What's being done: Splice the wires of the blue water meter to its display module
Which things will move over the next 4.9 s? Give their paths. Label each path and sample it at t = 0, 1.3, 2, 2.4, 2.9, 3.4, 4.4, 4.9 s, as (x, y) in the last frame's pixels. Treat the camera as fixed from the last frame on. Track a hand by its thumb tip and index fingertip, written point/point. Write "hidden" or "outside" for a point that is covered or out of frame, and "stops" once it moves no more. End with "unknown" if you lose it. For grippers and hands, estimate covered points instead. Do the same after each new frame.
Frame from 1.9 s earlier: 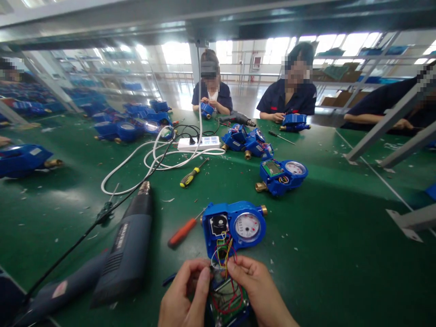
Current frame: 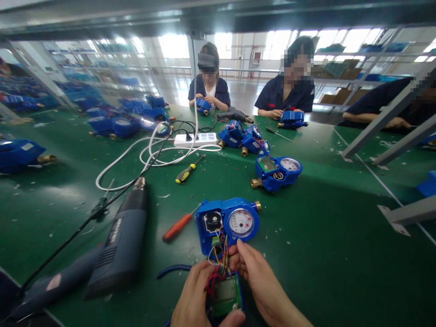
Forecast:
blue display module with green circuit board and wires: (225, 296) (234, 294) (227, 297) (227, 300) (228, 300) (229, 299) (222, 293) (223, 289)
left hand: (231, 308)/(219, 272) (226, 289)/(234, 288) (220, 245)/(220, 250) (220, 255)/(218, 253) (221, 260)/(220, 264) (221, 249)/(221, 246) (220, 240)/(219, 241) (219, 234)/(216, 232)
right hand: (235, 242)/(229, 256) (231, 252)/(226, 261) (226, 253)/(225, 257) (230, 261)/(232, 257) (229, 259)/(227, 261) (235, 260)/(230, 263) (224, 252)/(221, 250) (233, 256)/(228, 260)

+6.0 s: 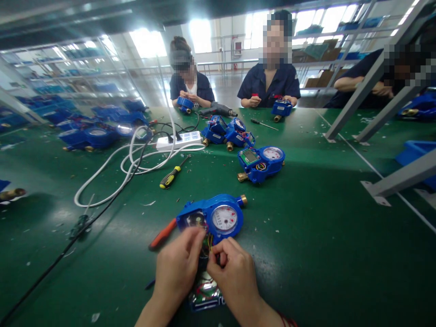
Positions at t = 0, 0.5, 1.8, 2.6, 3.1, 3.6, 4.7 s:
blue display module with green circuit board and wires: (206, 291) (209, 292) (214, 282) (202, 282) (209, 287) (231, 290) (229, 289)
left hand: (203, 235)/(202, 234) (205, 254)/(206, 250) (205, 252)/(208, 256) (185, 258)/(186, 252) unknown
right hand: (220, 256)/(214, 261) (216, 247)/(209, 247) (219, 246)/(214, 246) (245, 255)/(246, 264) (230, 285)/(232, 257) (226, 308)/(232, 259) (227, 311)/(232, 259)

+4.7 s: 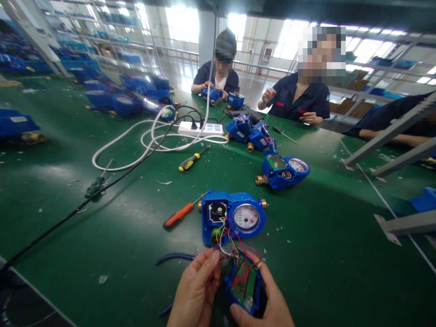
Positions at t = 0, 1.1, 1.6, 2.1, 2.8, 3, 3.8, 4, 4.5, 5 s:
blue display module with green circuit board and wires: (245, 284) (240, 286) (239, 284) (233, 286) (230, 284) (232, 282) (223, 276) (221, 271) (223, 273) (226, 274)
left hand: (218, 252)/(219, 256) (206, 251)/(206, 246) (228, 251)/(227, 259) (224, 252)/(220, 255) (218, 254)/(223, 252) (218, 253)/(221, 251) (214, 241)/(209, 245) (214, 241)/(209, 241) (210, 245)/(203, 229) (218, 246)/(226, 245)
right hand: (238, 305)/(245, 257) (238, 303)/(247, 257) (235, 293)/(249, 260) (238, 308)/(244, 265) (227, 255)/(220, 247) (228, 251)/(223, 251) (234, 249)/(233, 251) (235, 242)/(233, 246) (235, 244)/(230, 245) (236, 254)/(230, 253)

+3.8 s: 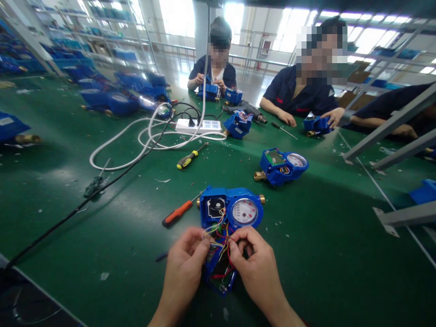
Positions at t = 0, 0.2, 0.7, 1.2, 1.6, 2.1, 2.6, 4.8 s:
blue display module with green circuit board and wires: (221, 271) (219, 265) (221, 267) (224, 268) (225, 270) (228, 271) (228, 273) (235, 269)
left hand: (212, 237)/(208, 241) (212, 237)/(208, 237) (208, 241)/(201, 226) (216, 241)/(224, 240) (214, 250)/(228, 241) (216, 259)/(228, 247) (217, 262)/(227, 250) (70, 242)/(92, 208)
right hand: (232, 244)/(231, 246) (232, 238)/(231, 241) (233, 240)/(228, 240) (234, 249)/(228, 249) (235, 251)/(229, 254) (236, 249)/(231, 255) (238, 247)/(234, 256) (235, 294)/(239, 243)

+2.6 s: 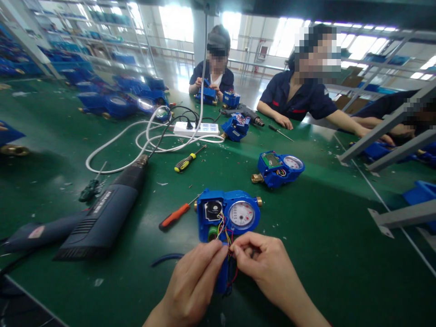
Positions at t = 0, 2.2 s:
left hand: (214, 266)/(224, 253) (63, 248)/(87, 212)
right hand: (234, 250)/(230, 259) (232, 298)/(237, 246)

